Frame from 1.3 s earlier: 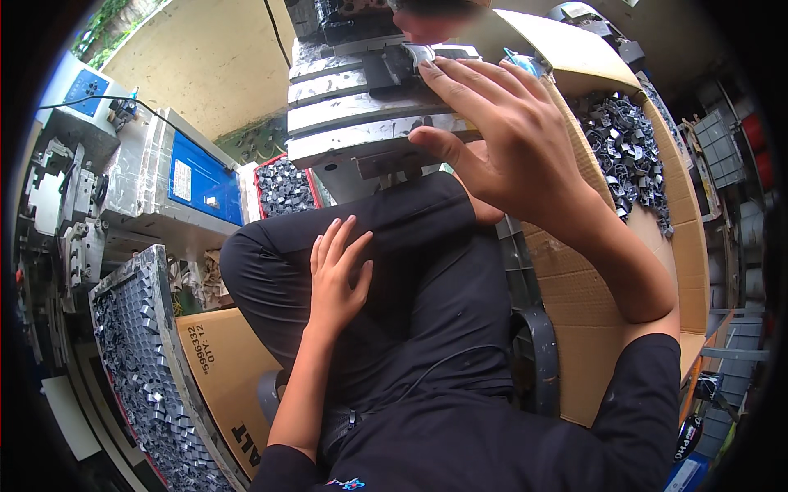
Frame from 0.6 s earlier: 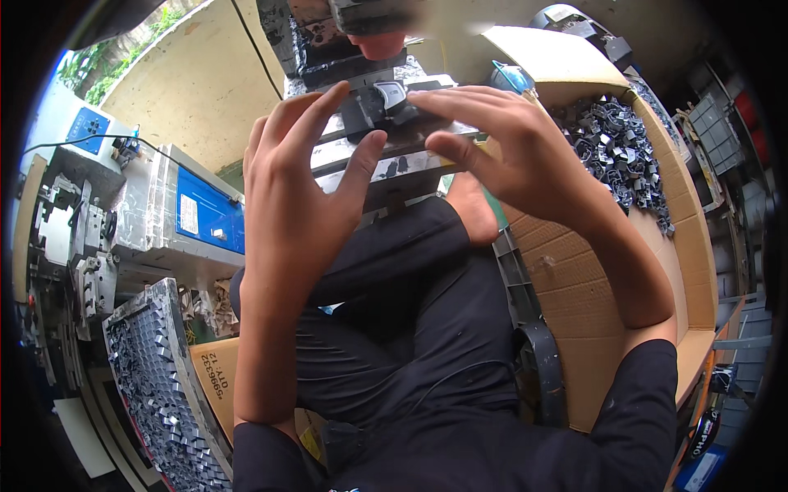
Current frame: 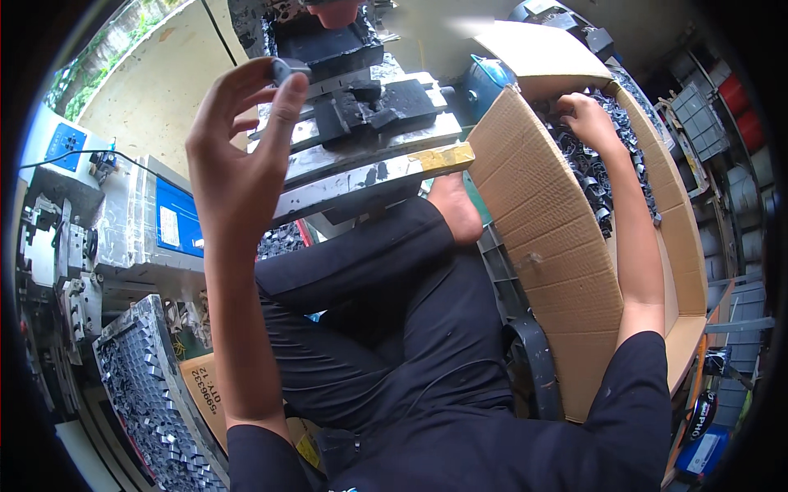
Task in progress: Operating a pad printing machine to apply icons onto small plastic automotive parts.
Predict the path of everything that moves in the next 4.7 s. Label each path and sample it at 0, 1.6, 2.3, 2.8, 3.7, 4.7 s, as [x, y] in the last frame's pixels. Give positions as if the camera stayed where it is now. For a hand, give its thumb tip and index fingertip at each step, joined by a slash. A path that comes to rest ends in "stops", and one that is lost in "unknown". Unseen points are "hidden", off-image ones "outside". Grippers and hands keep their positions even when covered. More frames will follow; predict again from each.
small curved gray plastic part: hidden [519, 55] [398, 130] [414, 126] [374, 105] [367, 95]
left hand: [292, 87]/[266, 70] [218, 180]/[222, 171] [323, 114]/[316, 84] [355, 139]/[327, 95] [373, 133]/[334, 90] [364, 121]/[338, 90]
right hand: [563, 117]/[557, 105] [548, 78]/[539, 63] [429, 154]/[413, 135] [447, 147]/[427, 126] [404, 110]/[389, 86] [411, 124]/[391, 96]

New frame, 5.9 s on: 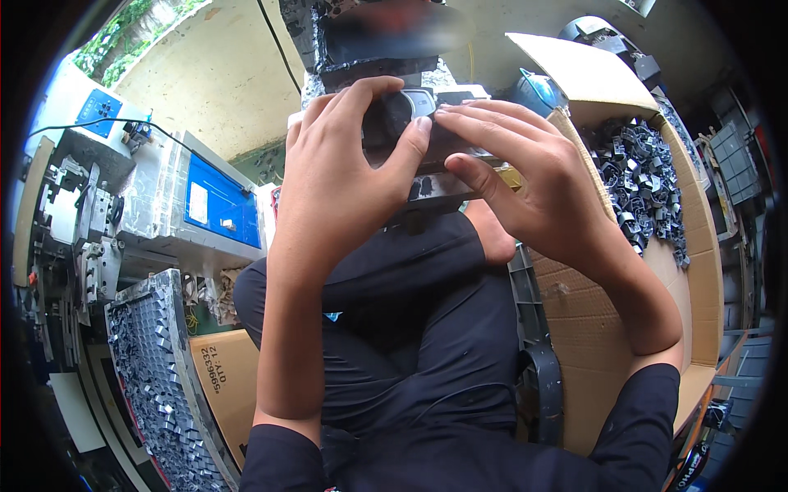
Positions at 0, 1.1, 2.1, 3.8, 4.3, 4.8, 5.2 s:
left hand: [416, 128]/[393, 92] [419, 120]/[383, 76] [422, 120]/[375, 77] stops
right hand: [455, 163]/[449, 121] [467, 146]/[455, 122] [465, 151]/[455, 120] unknown

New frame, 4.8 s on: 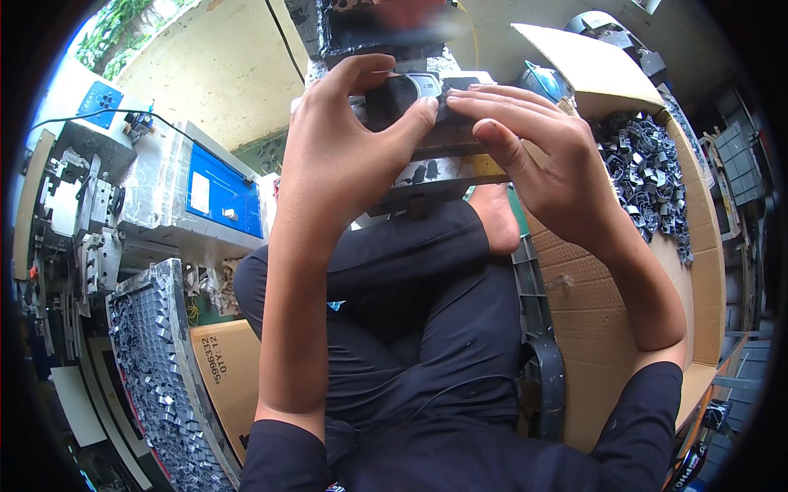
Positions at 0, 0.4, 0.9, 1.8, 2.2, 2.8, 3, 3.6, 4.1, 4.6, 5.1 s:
small curved gray plastic part: [426, 86] [426, 86] [429, 90] [427, 86] [372, 97] [314, 349] [312, 359] [294, 348] [157, 362] [179, 377] [182, 371]
left hand: [426, 109]/[383, 66] [427, 108]/[383, 66] [427, 105]/[384, 68] [432, 114]/[391, 71] [382, 133]/[363, 77] [284, 375]/[337, 300] [294, 398]/[334, 315] [313, 389]/[290, 315] [163, 368]/[151, 361] [184, 375]/[173, 374] [187, 371]/[176, 369]

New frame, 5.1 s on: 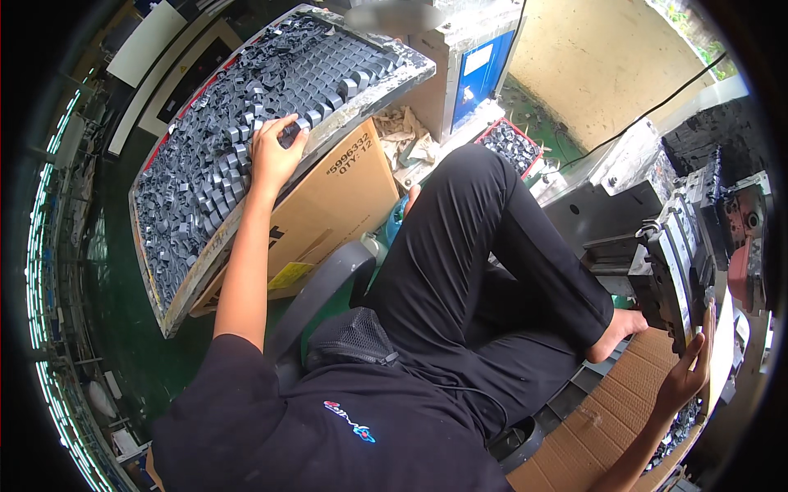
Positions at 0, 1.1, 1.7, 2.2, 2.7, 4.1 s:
left hand: [304, 131]/[295, 117] [445, 97]/[449, 73] [710, 217]/[723, 193] [709, 238]/[719, 216] [704, 248]/[715, 224] [695, 248]/[707, 235]
right hand: [700, 335]/[709, 310] [691, 403]/[696, 398] [677, 394]/[684, 392] [685, 398]/[692, 393] [681, 393]/[690, 386] [700, 332]/[716, 324]

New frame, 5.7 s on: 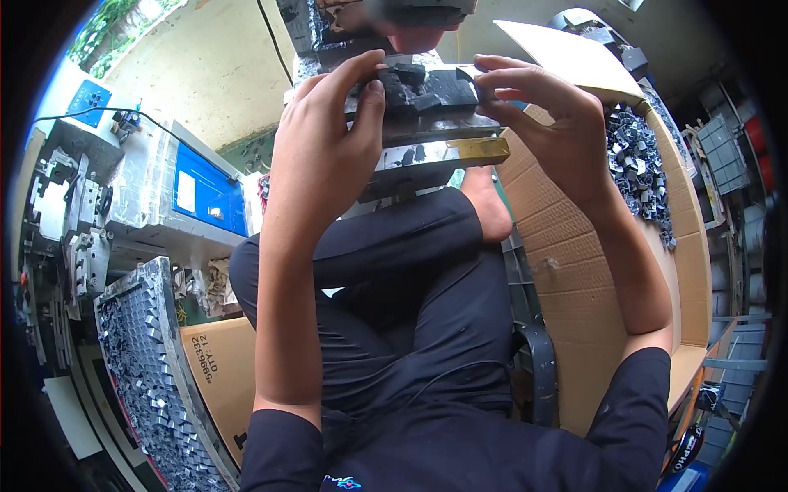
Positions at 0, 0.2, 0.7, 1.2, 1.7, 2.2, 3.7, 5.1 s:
small curved gray plastic part: [480, 86] [459, 85] [421, 82] [406, 75] [409, 75] [412, 78] hidden [412, 76]
left hand: [371, 86]/[372, 58] [372, 90]/[383, 62] [375, 93]/[377, 71] [376, 93]/[379, 71] [395, 97]/[383, 70] [407, 98]/[388, 65] [415, 93]/[380, 68] [410, 95]/[375, 58]
right hand: [493, 104]/[481, 80] [473, 101]/[455, 74] [447, 92]/[423, 73] [436, 85]/[416, 76] [434, 124]/[425, 94] [453, 120]/[444, 66] [460, 99]/[447, 66] [460, 99]/[449, 67]

